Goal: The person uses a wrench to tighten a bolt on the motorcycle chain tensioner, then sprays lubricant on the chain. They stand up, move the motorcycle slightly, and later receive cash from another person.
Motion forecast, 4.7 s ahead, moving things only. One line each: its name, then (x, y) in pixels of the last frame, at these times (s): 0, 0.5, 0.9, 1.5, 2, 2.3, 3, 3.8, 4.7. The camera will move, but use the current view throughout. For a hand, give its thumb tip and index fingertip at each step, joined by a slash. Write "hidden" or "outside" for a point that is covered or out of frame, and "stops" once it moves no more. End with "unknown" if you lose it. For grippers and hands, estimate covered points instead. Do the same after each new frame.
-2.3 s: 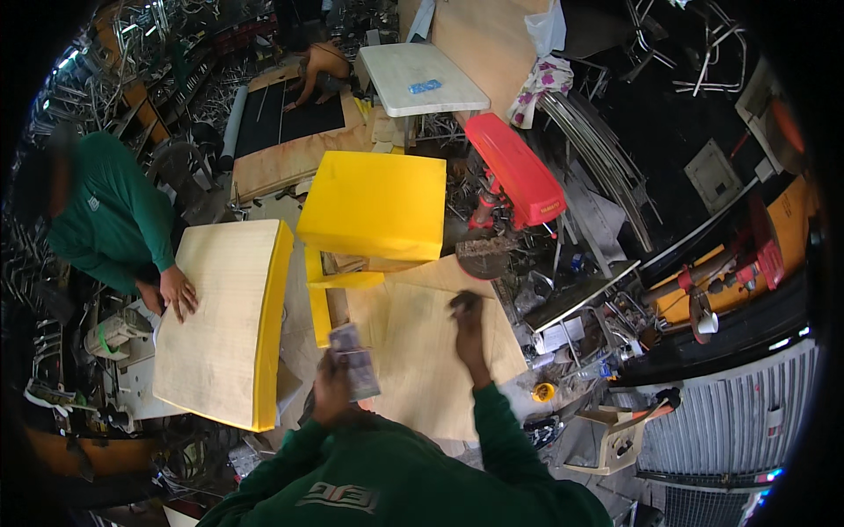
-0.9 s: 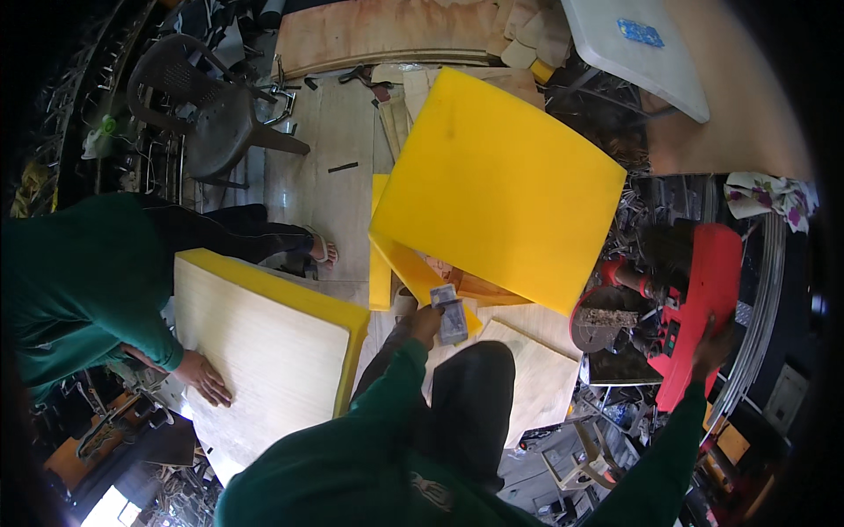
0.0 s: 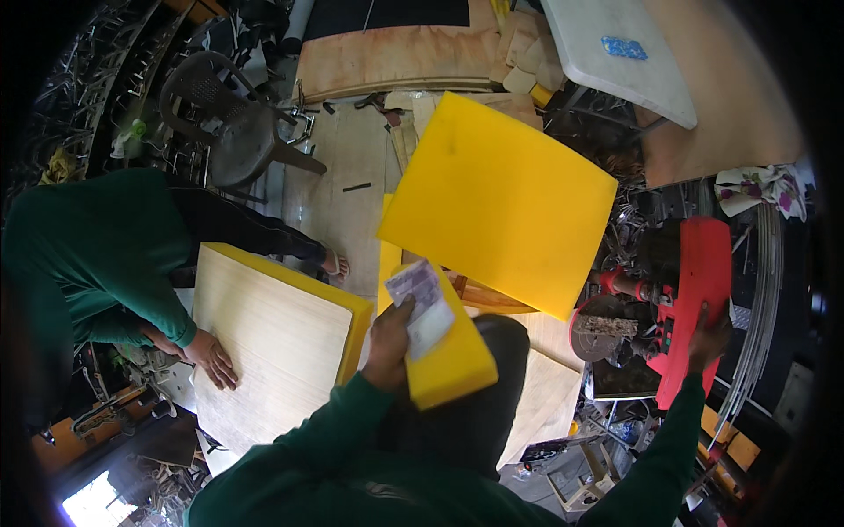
bunch of purple banknotes: (421, 306) (446, 344) (496, 256) (431, 181) (434, 170) (410, 138) (399, 62) (310, 51) (301, 34)
long yellow foam strip: (439, 336) (437, 287) (518, 204) (520, 189) (520, 189) (520, 189) (520, 189) (520, 189) (518, 181)
left hand: (410, 297)/(425, 296) (425, 308)/(433, 300) (495, 237)/(489, 241) (427, 179)/(418, 178) (429, 171)/(424, 166) (397, 137)/(393, 135) (390, 63)/(389, 60) (316, 43)/(312, 45) (310, 26)/(310, 27)
right hand: (707, 305)/(729, 302) (704, 307)/(728, 304) (701, 311)/(727, 308) (701, 313)/(727, 310) (701, 313)/(725, 312) (702, 312)/(728, 310) (696, 319)/(724, 315) (658, 279)/(674, 291) (494, 182)/(537, 198)

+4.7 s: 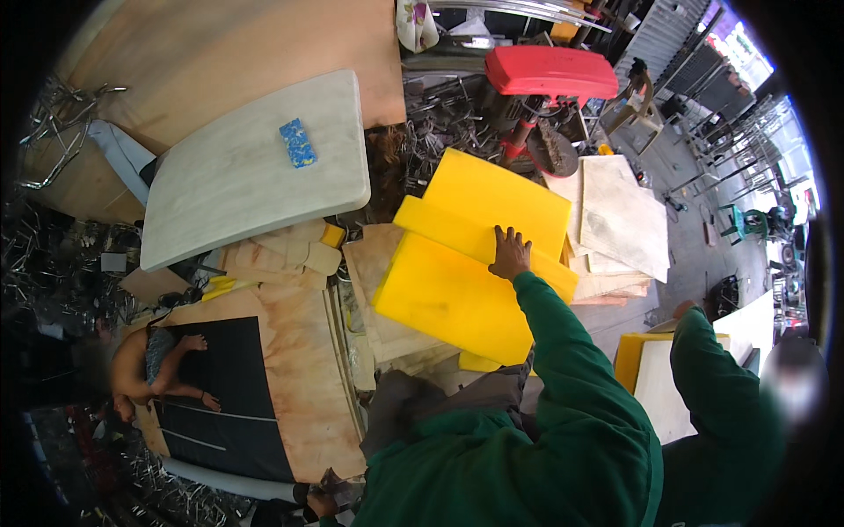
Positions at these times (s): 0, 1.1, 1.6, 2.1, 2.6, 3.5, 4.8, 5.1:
bunch of purple banknotes: (336, 487) (271, 399) (313, 424) (329, 507) (398, 526) outside (218, 452) (159, 387)
long yellow foam strip: (485, 246) (570, 291) (583, 254) (509, 243) (526, 236) (526, 236) hidden hidden
left hand: (326, 481)/(324, 480) (268, 399)/(263, 396) (311, 424)/(301, 427) (323, 502)/(318, 503) (395, 526)/outside outside (214, 452)/(217, 454) (158, 391)/(160, 390)
right hand: (494, 268)/(500, 228) (585, 312)/(579, 284) (583, 264)/(625, 256) (477, 318)/(491, 316) (444, 352)/(448, 346) (413, 405)/(419, 397) (199, 315)/(202, 312) (182, 289)/(182, 285)

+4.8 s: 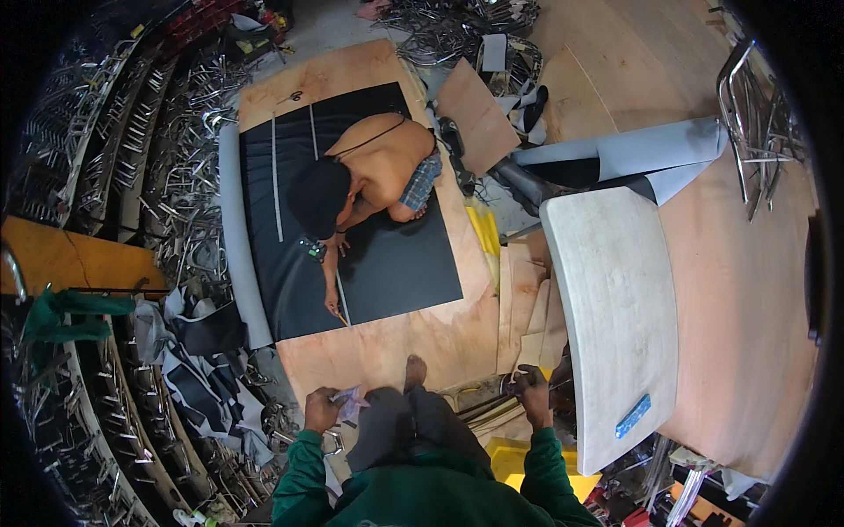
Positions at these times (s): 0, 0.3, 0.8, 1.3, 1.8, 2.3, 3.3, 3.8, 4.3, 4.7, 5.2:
bunch of purple banknotes: (348, 403) (420, 334) (478, 154) (445, 93) (398, 47) (344, 35) outside outside outside outside outside
left hand: (346, 400)/(340, 395) (412, 331)/(411, 325) (468, 154)/(470, 154) (436, 97)/(433, 99) (392, 50)/(390, 53) (339, 35)/(336, 41) outside outside outside outside outside
right hand: (518, 378)/(518, 372) (552, 369)/(554, 364) (563, 214)/(561, 209) (560, 141)/(559, 140) (477, 53)/(477, 53) (442, 28)/(443, 27) outside outside outside outside outside

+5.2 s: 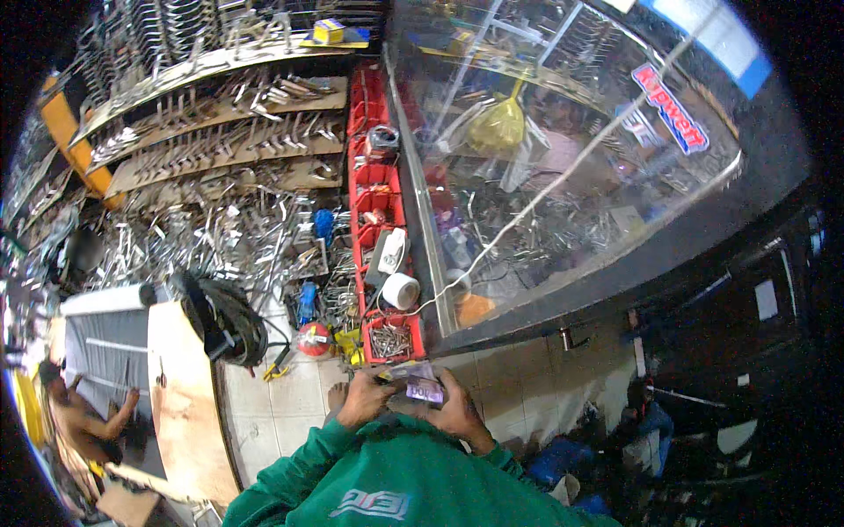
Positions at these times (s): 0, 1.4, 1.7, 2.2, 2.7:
bunch of purple banknotes: (417, 383) (373, 373) (398, 384) (396, 424) (290, 430)
single purple banknote: hidden (476, 388) (450, 412) (363, 397) (324, 387)
left hand: (401, 385)/(402, 373) (374, 362)/(376, 364) (394, 379)/(389, 380) (396, 420)/(396, 416) (286, 427)/(292, 423)
right hand: (411, 410)/(424, 374) (480, 369)/(483, 365) (450, 377)/(446, 375) (455, 417)/(459, 420) (370, 429)/(374, 433)

